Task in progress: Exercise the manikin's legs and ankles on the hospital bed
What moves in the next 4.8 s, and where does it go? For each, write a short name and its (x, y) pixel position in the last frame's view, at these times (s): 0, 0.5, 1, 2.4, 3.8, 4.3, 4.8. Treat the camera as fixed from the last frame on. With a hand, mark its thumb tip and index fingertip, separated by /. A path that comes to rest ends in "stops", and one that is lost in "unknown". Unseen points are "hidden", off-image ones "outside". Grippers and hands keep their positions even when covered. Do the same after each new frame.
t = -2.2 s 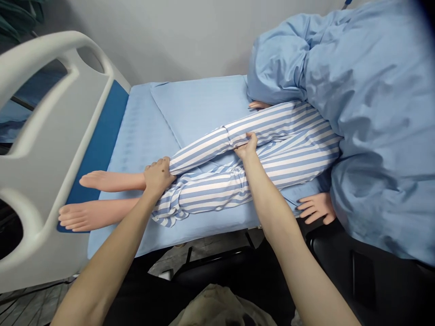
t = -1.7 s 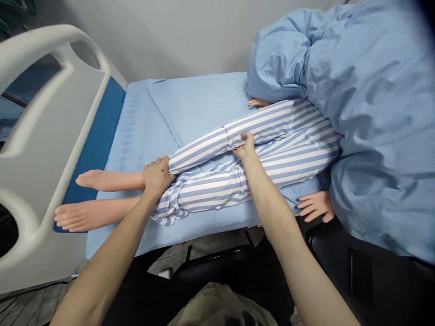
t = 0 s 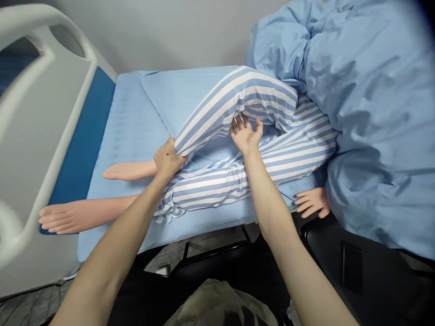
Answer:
manikin leg in striped pajamas: (228, 95) (218, 130) (217, 135) stops
left hand: (185, 155)/(176, 141) (169, 163)/(162, 152) (161, 164)/(153, 148) (166, 207)/(166, 186) (170, 205)/(169, 188) (168, 205)/(168, 188) (166, 203)/(167, 189)
right hand: (258, 117)/(246, 116) (244, 124)/(235, 127) (233, 134)/(232, 134) (247, 201)/(241, 200) (235, 218)/(230, 220) (234, 218)/(229, 219) (226, 211)/(220, 209)

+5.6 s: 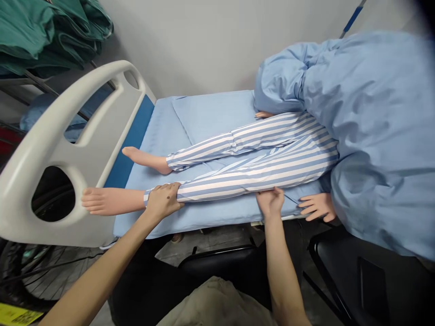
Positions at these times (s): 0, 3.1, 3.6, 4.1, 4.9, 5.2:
manikin leg in striped pajamas: (241, 180) (271, 155) (278, 155) (278, 156) (244, 176) (246, 176)
left hand: (179, 200)/(180, 187) (185, 187)/(185, 173) unknown
right hand: (275, 189)/(271, 184) (313, 181)/(308, 175) (296, 189)/(296, 185) (319, 178)/(313, 167) (280, 185)/(276, 175) (285, 184)/(280, 174)

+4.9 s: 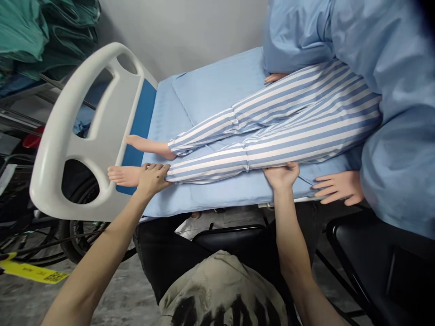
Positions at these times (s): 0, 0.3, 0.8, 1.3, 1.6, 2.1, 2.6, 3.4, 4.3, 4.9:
manikin leg in striped pajamas: (245, 156) (247, 155) (265, 142) (279, 132) (273, 136) (254, 147) (239, 155) (240, 153) (244, 156) (244, 155)
left hand: (171, 177)/(171, 168) (173, 178)/(173, 168) (188, 177)/(184, 164) (198, 175)/(192, 164) (198, 176)/(190, 164) (177, 173)/(167, 164) (174, 174)/(168, 168) (165, 172)/(164, 164) (222, 203)/(224, 205) (197, 193)/(202, 189)
right hand: (287, 163)/(284, 151) (293, 162)/(287, 150) (327, 162)/(315, 148) unknown

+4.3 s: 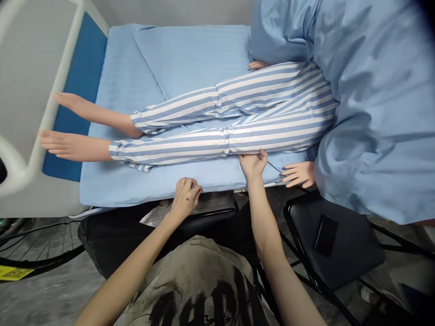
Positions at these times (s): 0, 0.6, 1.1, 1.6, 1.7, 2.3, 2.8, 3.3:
manikin leg in striped pajamas: (224, 142) (227, 142) (225, 141) (226, 140) (226, 140) (221, 143) (211, 145) (209, 143)
left hand: (198, 190)/(200, 192) (171, 179)/(177, 175) (169, 147)/(169, 138) (164, 146)/(163, 139) (164, 146)/(163, 140) (164, 143)/(164, 141) (163, 146)/(163, 140) (135, 138)/(138, 133)
right hand: (259, 148)/(253, 141) (258, 149)/(252, 140) (260, 148)/(251, 143) (261, 148)/(252, 143) (261, 148)/(251, 142) (250, 154)/(250, 146) (243, 164)/(244, 163) (181, 181)/(174, 176)

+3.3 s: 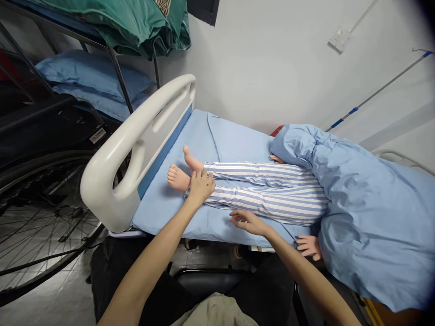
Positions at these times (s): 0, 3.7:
left hand: (213, 182)/(212, 179) (173, 164)/(174, 172)
right hand: (237, 224)/(230, 218) (203, 167)/(204, 171)

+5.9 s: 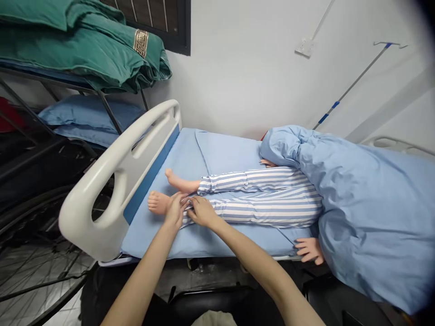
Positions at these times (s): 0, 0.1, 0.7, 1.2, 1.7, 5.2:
left hand: (183, 192)/(184, 191) (174, 209)/(172, 207) (187, 208)/(185, 209) (183, 205)/(185, 206) (188, 199)/(186, 203) (185, 202)/(190, 197)
right hand: (187, 210)/(188, 202) (177, 218)/(180, 204) (190, 213)/(190, 199) (185, 222)/(185, 207) (188, 207)/(189, 205) (183, 206)/(187, 201)

